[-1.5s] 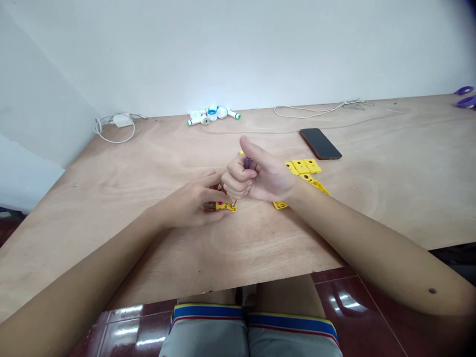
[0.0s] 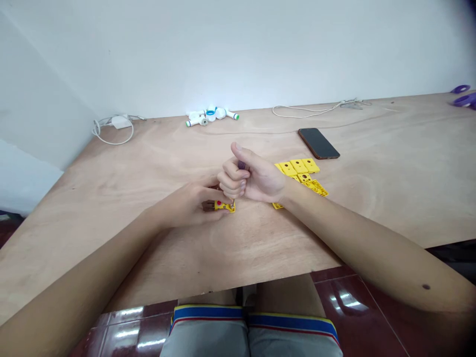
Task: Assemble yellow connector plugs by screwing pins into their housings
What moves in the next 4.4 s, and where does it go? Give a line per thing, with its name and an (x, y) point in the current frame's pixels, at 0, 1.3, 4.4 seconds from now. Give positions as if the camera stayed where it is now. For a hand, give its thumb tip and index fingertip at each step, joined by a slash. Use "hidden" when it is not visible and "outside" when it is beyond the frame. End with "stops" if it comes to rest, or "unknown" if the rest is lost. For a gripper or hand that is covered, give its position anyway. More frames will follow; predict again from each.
purple-handled screwdriver: (242, 171) (241, 171) (238, 186)
right hand: (237, 129)/(250, 176) (234, 131)/(248, 179) (241, 190)/(249, 191)

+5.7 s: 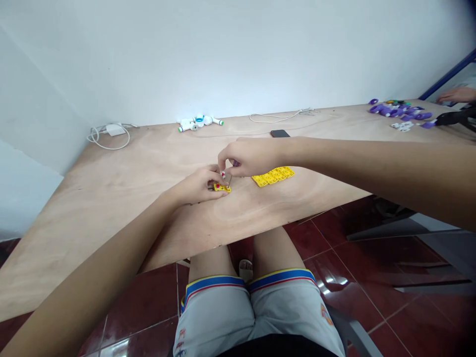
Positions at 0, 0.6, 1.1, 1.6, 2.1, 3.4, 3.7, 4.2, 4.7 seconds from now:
purple-handled screwdriver: (234, 168) (241, 170) (247, 166) (250, 133) (235, 163) (234, 177) (236, 172) (235, 161) (241, 162)
left hand: (226, 194)/(228, 189) (225, 194)/(229, 188) (226, 194)/(228, 190) (226, 193)/(230, 190) (229, 192)/(228, 189) (228, 191)/(227, 189) (227, 189)/(229, 187) (226, 173)/(222, 176) (219, 172)/(220, 173)
right hand: (234, 172)/(225, 175) (242, 173)/(235, 173) (242, 170)/(241, 168) (245, 95)/(250, 129) (227, 181)/(237, 172) (235, 184)/(230, 188) (232, 181)/(229, 185) (222, 170)/(222, 172) (240, 168)/(235, 170)

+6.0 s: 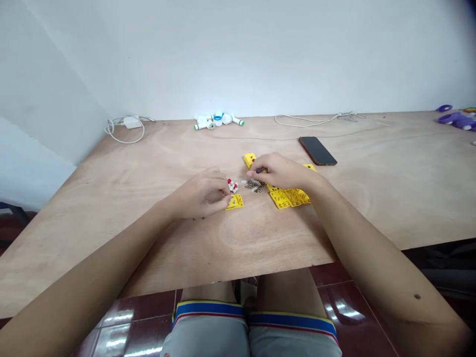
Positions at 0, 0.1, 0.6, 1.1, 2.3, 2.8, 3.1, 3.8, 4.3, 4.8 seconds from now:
purple-handled screwdriver: (262, 171) (263, 163) (265, 132) (253, 170) (244, 175) (239, 176) (239, 176) (238, 175) (247, 175) (241, 173)
left hand: (231, 197)/(225, 204) (231, 200)/(227, 204) (237, 217)/(232, 212) (237, 214)/(234, 212) (238, 217)/(216, 215) (242, 213)/(217, 212) (239, 212)/(223, 212) (240, 212)/(218, 211) stops
right hand: (249, 179)/(255, 184) (247, 166)/(258, 176) (291, 56)/(279, 132) (236, 130)/(267, 164) (226, 146)/(251, 174) (226, 157)/(234, 173) (234, 156)/(229, 172) (225, 163)/(241, 172) (243, 167)/(228, 166) (237, 163)/(226, 173)

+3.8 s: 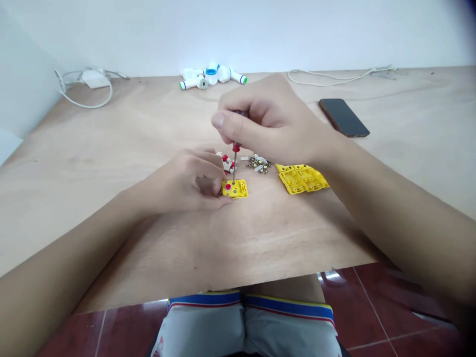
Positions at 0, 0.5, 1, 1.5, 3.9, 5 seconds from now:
purple-handled screwdriver: (237, 145) (251, 146) (242, 144) (248, 143) (245, 156) (241, 146)
left hand: (238, 200)/(209, 198) (237, 198)/(206, 198) (238, 199)/(208, 198) (235, 199)/(206, 199) (232, 199)/(235, 191) (233, 198)/(236, 189)
right hand: (214, 125)/(242, 141) (245, 134)/(221, 133) (235, 128)/(219, 144) (240, 147)/(233, 157) (240, 153)/(271, 154) (231, 154)/(218, 149)

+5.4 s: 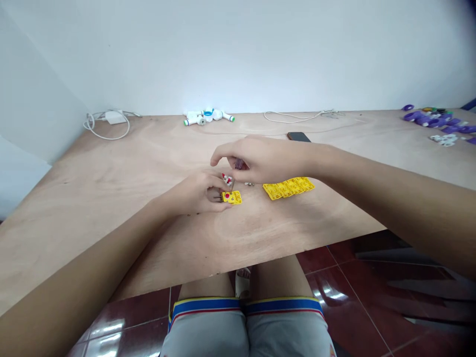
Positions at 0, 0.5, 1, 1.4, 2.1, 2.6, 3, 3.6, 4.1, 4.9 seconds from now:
purple-handled screwdriver: (237, 169) (239, 172) (244, 164) (260, 135) (243, 187) (245, 179) (256, 167) (255, 159) (274, 130) (237, 164)
left hand: (232, 204)/(233, 200) (231, 205)/(230, 200) (231, 205)/(225, 200) (229, 205)/(220, 188) (228, 204)/(203, 193) (228, 203)/(204, 194) (228, 203)/(204, 194) (228, 203)/(204, 198) (233, 205)/(210, 201) (234, 211)/(219, 203)
right hand: (232, 177)/(216, 170) (230, 166)/(231, 175) (237, 169)/(232, 167) (242, 113)/(249, 139) (237, 193)/(242, 201) (238, 187)/(236, 190) (248, 175)/(257, 177) (243, 167)/(257, 171) (280, 96)/(275, 128) (236, 146)/(232, 160)

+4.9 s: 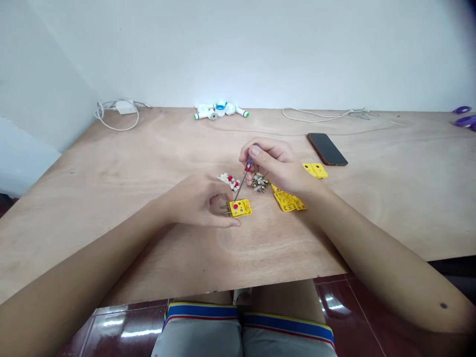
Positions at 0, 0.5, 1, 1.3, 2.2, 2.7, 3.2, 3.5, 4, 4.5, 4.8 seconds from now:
purple-handled screwdriver: (247, 170) (247, 170) (247, 172) (247, 172) (246, 173) (248, 174) (248, 175) (254, 179) (253, 177) (249, 178) (245, 181)
left hand: (239, 222)/(223, 210) (236, 221)/(219, 212) (234, 221)/(211, 211) (232, 217)/(209, 211) (234, 216)/(210, 211) (233, 216)/(213, 212) (229, 212)/(214, 213) stops
right hand: (248, 149)/(243, 163) (246, 154)/(244, 169) (247, 156)/(245, 171) (247, 157)/(244, 172) (247, 157)/(243, 171) (243, 169)/(246, 174) (247, 165)/(242, 171) (257, 176)/(254, 180) (248, 182)/(276, 188) (246, 178)/(278, 183) (249, 183)/(254, 195)

